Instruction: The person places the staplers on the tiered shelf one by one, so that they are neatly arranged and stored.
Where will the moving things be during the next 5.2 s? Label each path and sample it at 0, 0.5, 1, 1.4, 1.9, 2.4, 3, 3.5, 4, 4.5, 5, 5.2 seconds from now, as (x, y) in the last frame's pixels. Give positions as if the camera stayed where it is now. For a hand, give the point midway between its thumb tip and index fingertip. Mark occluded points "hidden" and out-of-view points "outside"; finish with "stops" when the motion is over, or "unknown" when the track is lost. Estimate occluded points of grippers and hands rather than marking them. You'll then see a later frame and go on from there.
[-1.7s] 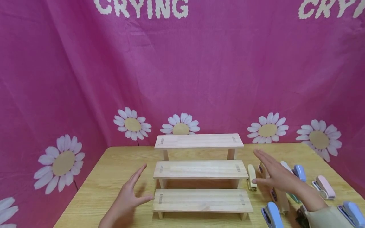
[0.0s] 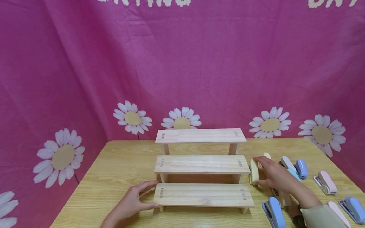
cream stapler: (254, 172) (256, 167) (260, 157) (263, 149) (258, 135) (236, 130) (211, 128) (192, 128) (180, 129) (175, 129) stops
right hand: (252, 168) (255, 164) (260, 155) (263, 148) (258, 135) (239, 130) (213, 128) (195, 127) (183, 127) (177, 127) stops

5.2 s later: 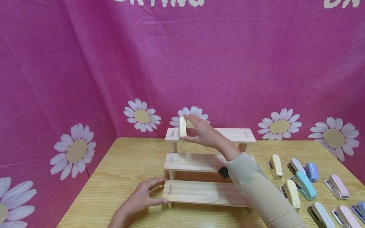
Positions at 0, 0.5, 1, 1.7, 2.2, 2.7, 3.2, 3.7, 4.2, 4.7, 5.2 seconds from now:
cream stapler: (291, 194) (291, 194) (291, 194) (291, 194) (291, 194) (291, 194) (291, 194) (292, 191) (292, 177) (283, 159) (270, 142)
right hand: (186, 126) (199, 125) (229, 126) (269, 150) (285, 171) (289, 187) (289, 189) (290, 188) (293, 175) (286, 158) (273, 142)

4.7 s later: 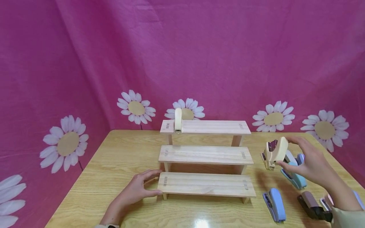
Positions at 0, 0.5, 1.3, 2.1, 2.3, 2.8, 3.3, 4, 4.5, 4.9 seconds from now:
cream stapler: (277, 151) (265, 135) (221, 120) (201, 120) (200, 120) stops
right hand: (279, 150) (267, 135) (224, 120) (204, 119) (202, 119) (200, 119) (208, 122) (249, 145) (270, 173) (274, 191)

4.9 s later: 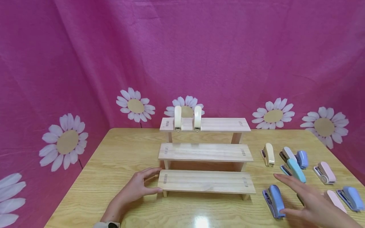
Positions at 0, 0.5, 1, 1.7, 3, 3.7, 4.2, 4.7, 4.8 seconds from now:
blue stapler: (275, 201) (275, 201) (275, 201) (280, 182) (243, 126) (222, 119) (219, 119) stops
right hand: (273, 188) (272, 196) (271, 195) (280, 179) (246, 124) (225, 117) (220, 117) (221, 116) (224, 116)

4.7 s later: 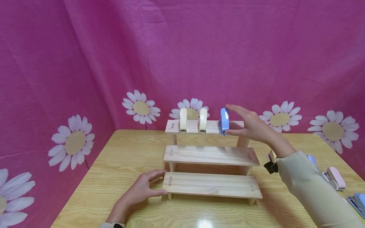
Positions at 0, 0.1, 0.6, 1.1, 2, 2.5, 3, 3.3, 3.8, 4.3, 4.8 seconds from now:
cream stapler: (272, 156) (272, 156) (272, 156) (272, 156) (272, 156) (273, 157) (275, 157) (278, 157) (280, 146) (278, 133) (266, 121)
right hand: (227, 119) (229, 118) (255, 124) (273, 138) (272, 155) (272, 155) (273, 156) (278, 155) (282, 146) (280, 134) (269, 122)

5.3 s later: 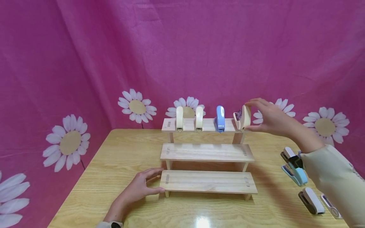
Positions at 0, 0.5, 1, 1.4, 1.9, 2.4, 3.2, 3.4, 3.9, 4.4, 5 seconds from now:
teal stapler: (297, 175) (297, 175) (297, 175) (297, 175) (297, 175) (297, 175) (297, 175) (297, 175) (295, 171) (293, 168) (287, 154)
right hand: (245, 118) (238, 118) (236, 118) (244, 117) (272, 131) (289, 154) (293, 168) (293, 167) (293, 169) (292, 166) (289, 153)

